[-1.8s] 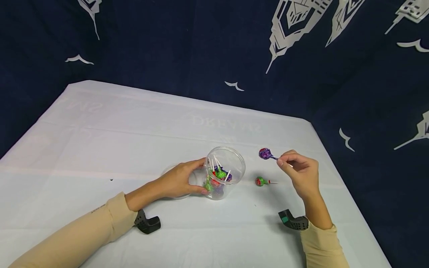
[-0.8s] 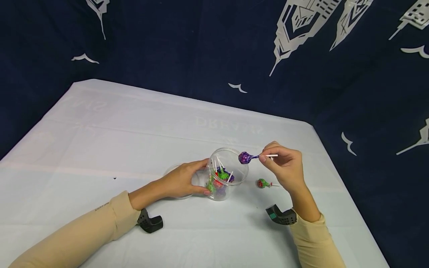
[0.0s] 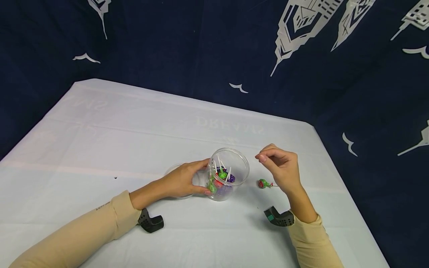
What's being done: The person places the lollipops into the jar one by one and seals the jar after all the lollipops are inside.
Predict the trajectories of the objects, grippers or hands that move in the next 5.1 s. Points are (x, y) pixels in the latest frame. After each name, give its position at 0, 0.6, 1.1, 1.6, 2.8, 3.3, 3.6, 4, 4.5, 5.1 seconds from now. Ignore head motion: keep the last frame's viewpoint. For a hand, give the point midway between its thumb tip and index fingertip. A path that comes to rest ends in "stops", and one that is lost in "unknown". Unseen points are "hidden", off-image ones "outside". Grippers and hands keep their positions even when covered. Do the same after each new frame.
green and red lollipop: (263, 183) (263, 183) (263, 183) (263, 183) (264, 183) (264, 183) (263, 182) (263, 179) (264, 172) (264, 163)
right hand: (263, 158) (265, 164) (271, 169) (278, 174) (280, 186) (278, 187) (278, 187) (279, 183) (280, 178) (280, 169)

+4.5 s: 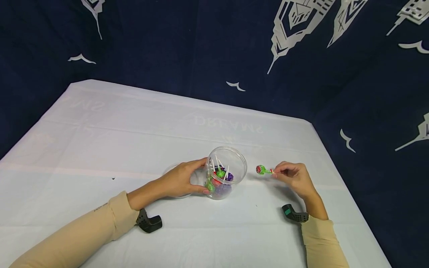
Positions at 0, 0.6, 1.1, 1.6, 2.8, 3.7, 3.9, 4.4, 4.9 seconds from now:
green and red lollipop: (262, 170) (262, 161) (253, 158) (241, 156) (232, 179) stops
right hand: (278, 176) (278, 166) (271, 160) (259, 157) (258, 164) (240, 174) (236, 174) (232, 177) (232, 177)

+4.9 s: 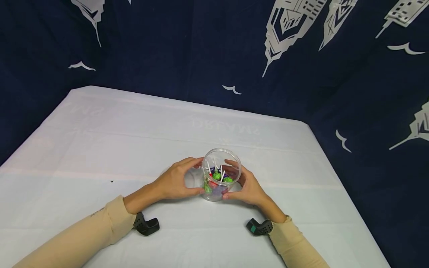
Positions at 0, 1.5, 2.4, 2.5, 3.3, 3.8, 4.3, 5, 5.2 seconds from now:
clear plastic jar lid: hidden (175, 182) (187, 150) (193, 151) (222, 165) stops
left hand: (209, 175) (180, 185) (191, 151) (198, 155) (228, 170) (227, 170) (225, 170) (220, 166) (220, 164)

